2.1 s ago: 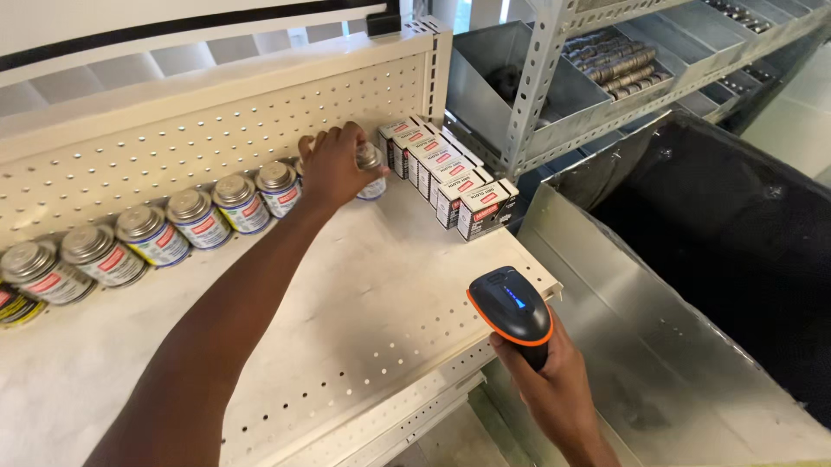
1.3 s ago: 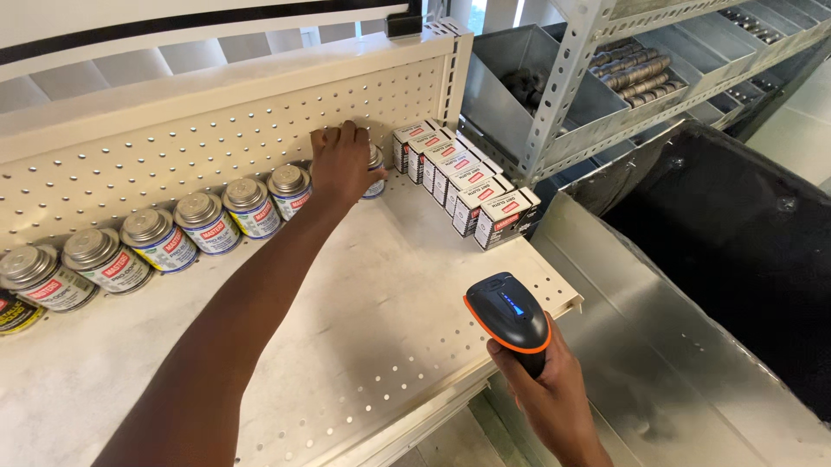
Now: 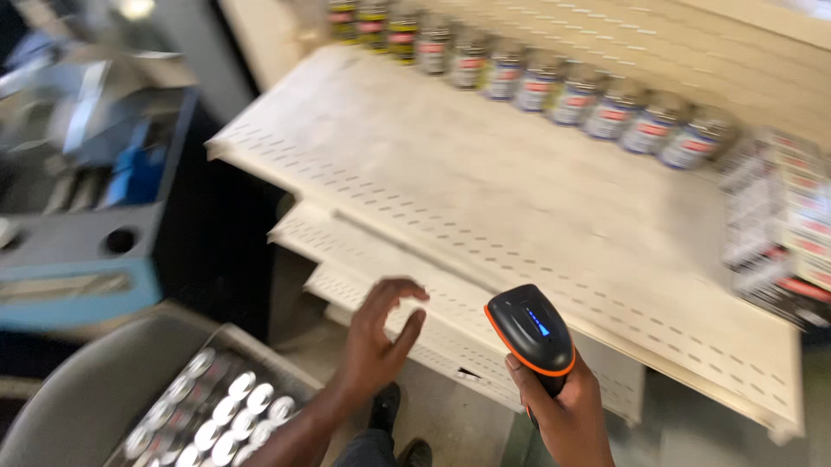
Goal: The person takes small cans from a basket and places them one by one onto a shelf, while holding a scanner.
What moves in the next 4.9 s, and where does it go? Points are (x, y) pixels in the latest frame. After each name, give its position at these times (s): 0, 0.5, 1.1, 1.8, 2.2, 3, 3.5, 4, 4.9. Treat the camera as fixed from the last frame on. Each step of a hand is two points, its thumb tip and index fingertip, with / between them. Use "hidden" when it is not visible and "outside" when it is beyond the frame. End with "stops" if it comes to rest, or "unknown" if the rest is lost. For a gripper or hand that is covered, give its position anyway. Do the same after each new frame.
black and orange barcode scanner: (531, 333) (354, 371) (230, 459) (220, 456) (246, 447) (260, 440) (235, 465) outside outside
small metal can with blue label: hidden (143, 449) (143, 449) (143, 449) (143, 449) (145, 455) outside outside outside
left hand: (420, 312)/(427, 299) (262, 447)/(267, 431) outside outside (166, 461)/(148, 464) (155, 447)/(133, 456) outside outside outside
right hand: (513, 362)/(525, 371) (350, 410)/(356, 396) outside outside/(230, 446) outside/(249, 436) (263, 465)/(263, 422) outside/(233, 453) outside outside

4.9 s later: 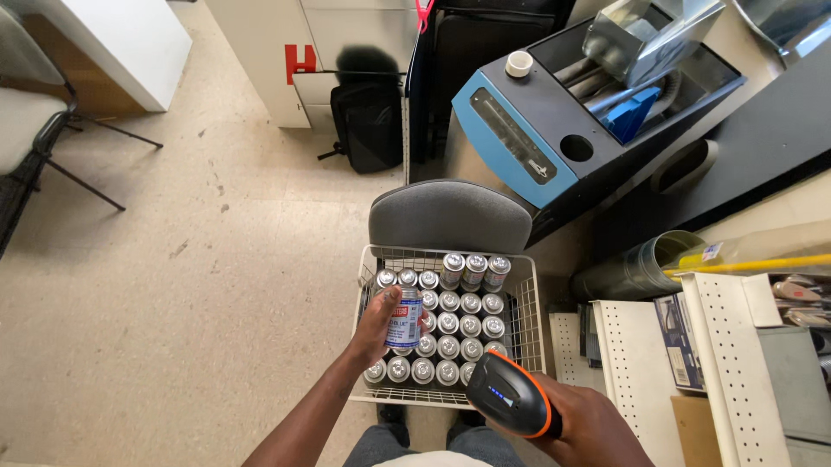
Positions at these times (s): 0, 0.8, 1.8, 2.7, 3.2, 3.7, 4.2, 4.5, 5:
black and orange barcode scanner: (510, 396) outside outside outside outside outside outside outside outside
small metal can with blue label: (404, 319) (538, 357) outside outside outside outside outside outside outside
left hand: (397, 292)/(414, 299) (554, 362)/(559, 338) outside outside outside outside outside outside (808, 344)/(819, 331)
right hand: (512, 429)/(499, 378) outside outside outside outside outside outside outside outside

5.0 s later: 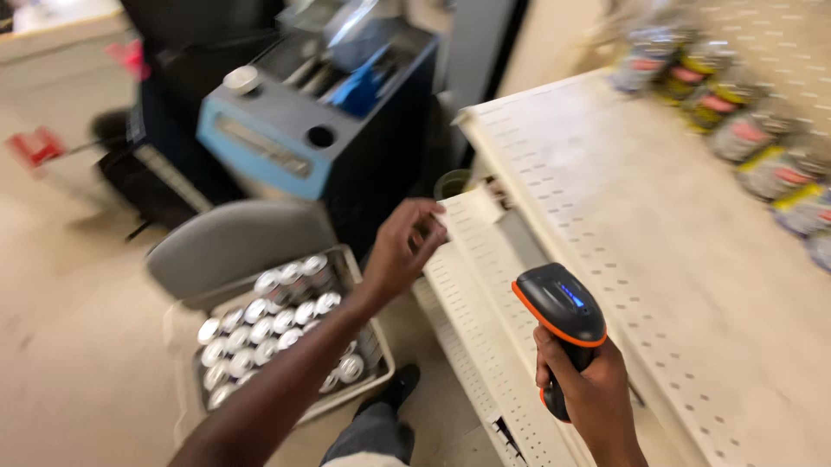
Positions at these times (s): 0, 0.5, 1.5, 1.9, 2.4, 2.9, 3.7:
black and orange barcode scanner: (560, 306) (415, 344) (336, 337) (338, 345) (336, 333) (318, 321) (323, 319)
small metal can with blue label: hidden (243, 304) (271, 289) (277, 291) (261, 289) (237, 274) (233, 267)
left hand: (442, 228)/(444, 215) (290, 333)/(289, 324) (279, 298)/(261, 287) (288, 293)/(268, 278) (262, 285)/(258, 275) (228, 260)/(244, 255) (228, 247)/(243, 250)
right hand: (538, 334)/(544, 368) (407, 371)/(421, 376) (326, 358)/(340, 343) (329, 366)/(340, 350) (327, 355)/(338, 338) (317, 348)/(318, 309) (334, 344)/(321, 295)

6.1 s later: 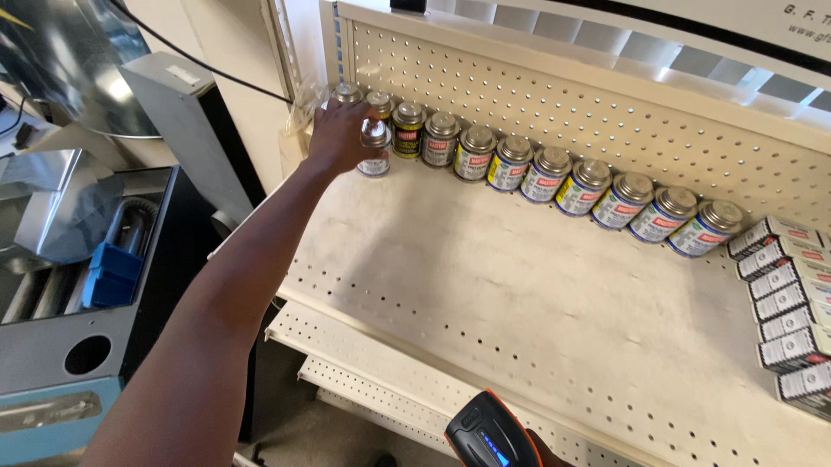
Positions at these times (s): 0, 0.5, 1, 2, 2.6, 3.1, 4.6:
black and orange barcode scanner: hidden hidden (494, 420) outside outside outside outside
left hand: (384, 157)/(376, 121) (384, 157)/(381, 118) (390, 173)/(374, 130) outside outside outside outside

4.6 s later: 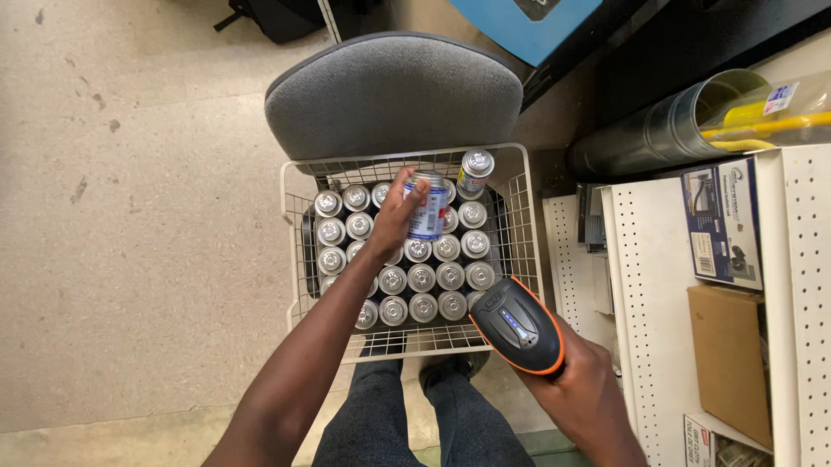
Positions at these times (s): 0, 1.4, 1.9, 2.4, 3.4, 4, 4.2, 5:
black and orange barcode scanner: (517, 327) outside outside outside outside outside outside outside
small metal can with blue label: (426, 206) (722, 305) outside outside outside outside outside outside
left hand: (422, 185)/(414, 167) (778, 333)/(746, 257) outside outside outside outside unknown
right hand: (511, 360)/(523, 305) outside outside outside outside outside outside outside

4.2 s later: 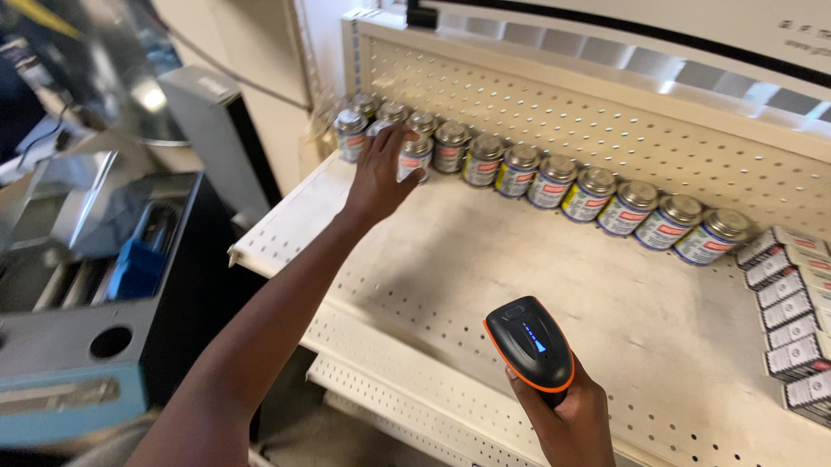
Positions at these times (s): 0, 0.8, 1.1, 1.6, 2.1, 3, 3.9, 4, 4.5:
black and orange barcode scanner: (530, 345) (400, 439) outside outside outside outside outside outside outside
left hand: (421, 171)/(416, 136) outside/(144, 463) outside outside outside outside outside outside outside
right hand: (513, 371)/(520, 361) outside/(399, 434) outside outside outside outside outside outside outside

